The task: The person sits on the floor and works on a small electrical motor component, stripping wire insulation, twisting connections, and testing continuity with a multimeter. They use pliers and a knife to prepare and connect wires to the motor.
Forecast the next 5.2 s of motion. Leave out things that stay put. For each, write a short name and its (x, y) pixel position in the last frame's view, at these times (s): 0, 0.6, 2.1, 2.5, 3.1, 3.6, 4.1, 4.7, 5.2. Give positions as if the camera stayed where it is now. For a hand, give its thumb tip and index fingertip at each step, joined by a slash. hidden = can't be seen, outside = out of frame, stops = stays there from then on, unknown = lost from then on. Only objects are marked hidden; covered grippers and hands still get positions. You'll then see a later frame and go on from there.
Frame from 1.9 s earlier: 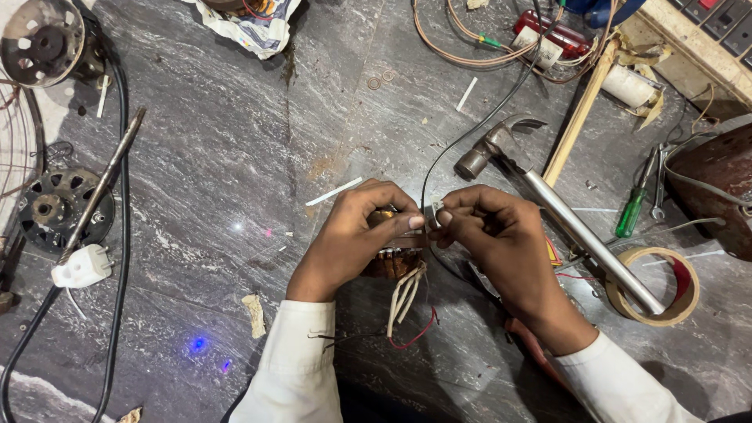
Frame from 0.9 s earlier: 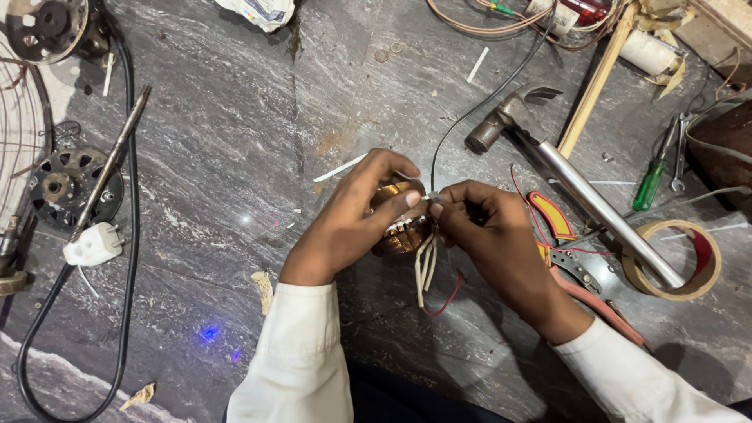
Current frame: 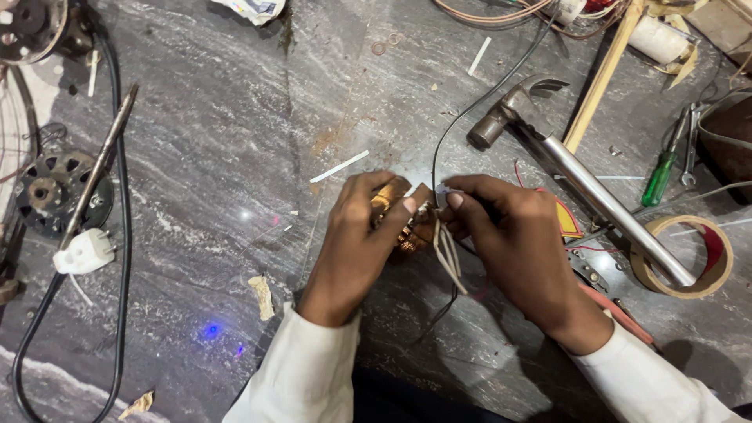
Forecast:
small razor blade: (442, 195) (426, 202) (433, 196) (426, 199) (423, 204) (419, 199) (417, 196) (425, 196) (429, 178)
left hand: (413, 194)/(394, 174) (410, 212)/(397, 217) (414, 210)/(403, 214) (413, 211)/(403, 213) (408, 209)/(399, 213) stops
right hand: (455, 200)/(448, 183) (435, 210)/(429, 197) (439, 202)/(440, 200) (438, 203)/(438, 206) (435, 201)/(434, 202) (431, 203)/(427, 200) (431, 204)/(432, 204) (432, 200)/(433, 201) (438, 188)/(435, 186)

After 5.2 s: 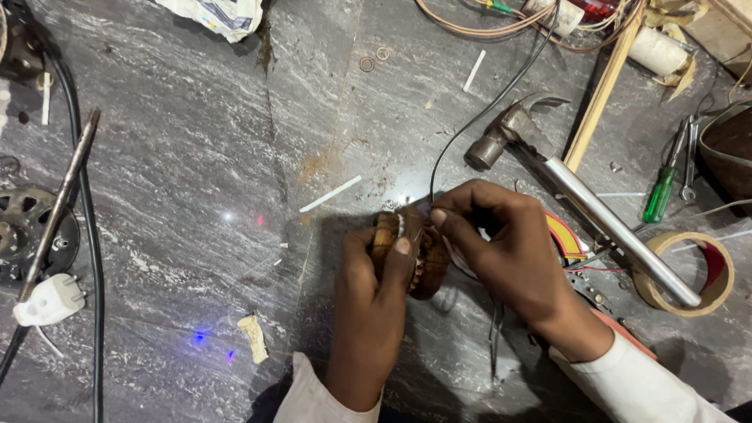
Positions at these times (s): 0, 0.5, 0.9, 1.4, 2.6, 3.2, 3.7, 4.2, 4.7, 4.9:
left hand: (403, 241)/(392, 239) (393, 235)/(385, 232) (388, 241)/(390, 238) (387, 231)/(390, 232) (401, 236)/(400, 233) (400, 238)/(395, 237) (399, 237)/(392, 235) (395, 232)/(372, 218) (393, 235)/(391, 251) (393, 237)/(392, 247)
right hand: (439, 219)/(436, 217) (495, 212)/(489, 199) (439, 233)/(425, 211) (426, 243)/(416, 221) (427, 234)/(412, 234) (420, 237)/(415, 214) (423, 235)/(414, 213) (505, 219)/(488, 190) (486, 212)/(489, 197) (447, 220)/(438, 211)

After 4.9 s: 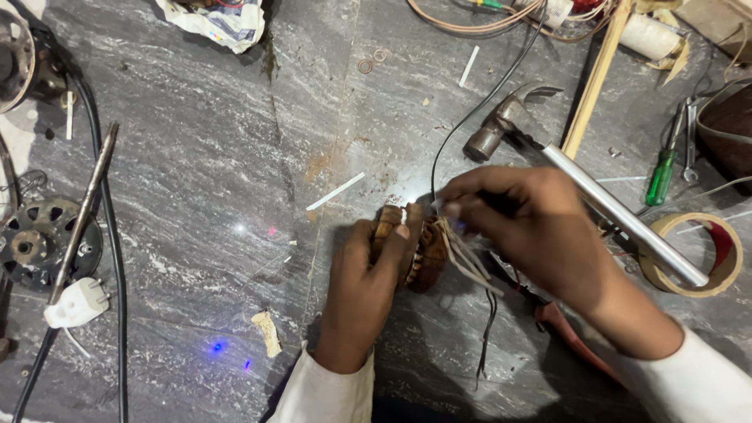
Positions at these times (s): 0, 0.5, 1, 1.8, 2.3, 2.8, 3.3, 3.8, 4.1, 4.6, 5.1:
copper-wound motor stator with lead wires: (410, 247) (412, 253) (413, 251) (414, 247) (412, 247) (411, 247) (412, 241) (407, 235) (407, 242) (403, 241) (402, 233)
small razor blade: (444, 210) (402, 219) (403, 219) (416, 209) (417, 207) (409, 215) hidden hidden hidden hidden (414, 207)
left hand: (402, 228)/(402, 239) (398, 229)/(400, 235) (400, 231)/(397, 244) (405, 231)/(400, 240) (401, 231)/(403, 235) (400, 228)/(397, 238) (406, 220)/(399, 231) (399, 216)/(401, 228) (397, 219)/(401, 227) (391, 207)/(392, 218) (392, 202)/(394, 209)
right hand: (454, 209)/(445, 201) (410, 216)/(409, 208) (414, 222)/(413, 216) (425, 213)/(424, 210) (424, 211)/(426, 214) (415, 215)/(434, 221) (426, 202)/(423, 202) (425, 203)/(423, 205) (426, 212)/(423, 212) (425, 210)/(420, 212) (424, 207)/(418, 205)

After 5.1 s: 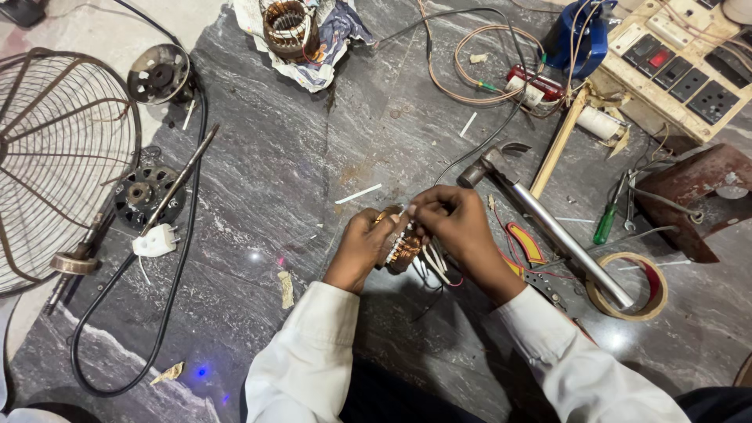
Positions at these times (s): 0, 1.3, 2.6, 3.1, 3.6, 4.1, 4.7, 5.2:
left hand: (396, 214)/(397, 223) (392, 210)/(381, 200) (388, 206)/(383, 202) (390, 198)/(386, 196) (391, 194)/(396, 189) (397, 201)/(396, 199) (399, 205)/(389, 185) (391, 207)/(386, 198)
right hand: (416, 210)/(413, 210) (514, 249)/(517, 242) (506, 268)/(500, 219) (498, 264)/(495, 223) (494, 262)/(492, 224) (496, 261)/(489, 226) (497, 264)/(487, 229) (494, 266)/(483, 229)

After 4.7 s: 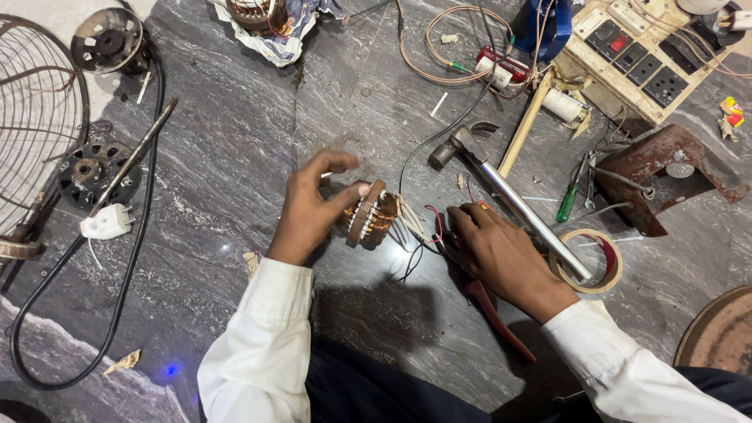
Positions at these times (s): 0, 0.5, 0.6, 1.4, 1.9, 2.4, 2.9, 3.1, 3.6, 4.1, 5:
left hand: (364, 183)/(354, 162) (356, 185)/(351, 176) (357, 185)/(353, 178) (361, 176)/(347, 156) (355, 177)/(347, 175) (359, 184)/(354, 173) (355, 178)/(351, 175) (362, 181)/(353, 161) (358, 182)/(355, 179) (352, 182)/(349, 168) (355, 193)/(354, 186)
right hand: (463, 243)/(453, 209) (459, 245)/(449, 209) (458, 244)/(450, 208) (454, 242)/(448, 207) (473, 220)/(468, 188) (472, 221)/(470, 187) (454, 252)/(445, 225) (478, 228)/(475, 217) (533, 223)/(530, 214) (455, 214)/(450, 208) (432, 235)/(432, 243)

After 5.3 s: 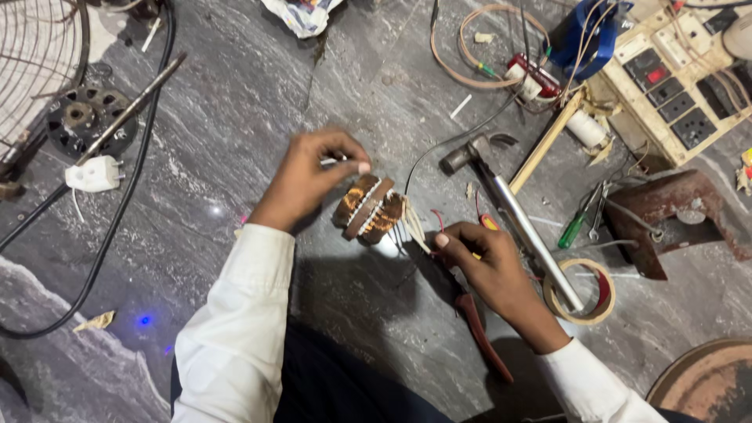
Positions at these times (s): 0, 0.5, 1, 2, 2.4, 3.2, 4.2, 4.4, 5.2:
left hand: (364, 167)/(364, 163) (373, 187)/(373, 177) (373, 176)/(369, 167) (371, 174)/(367, 164) (369, 185)/(367, 176) (372, 190)/(370, 181) (368, 184)/(366, 174) (371, 190)/(370, 178) (372, 190)/(369, 181)

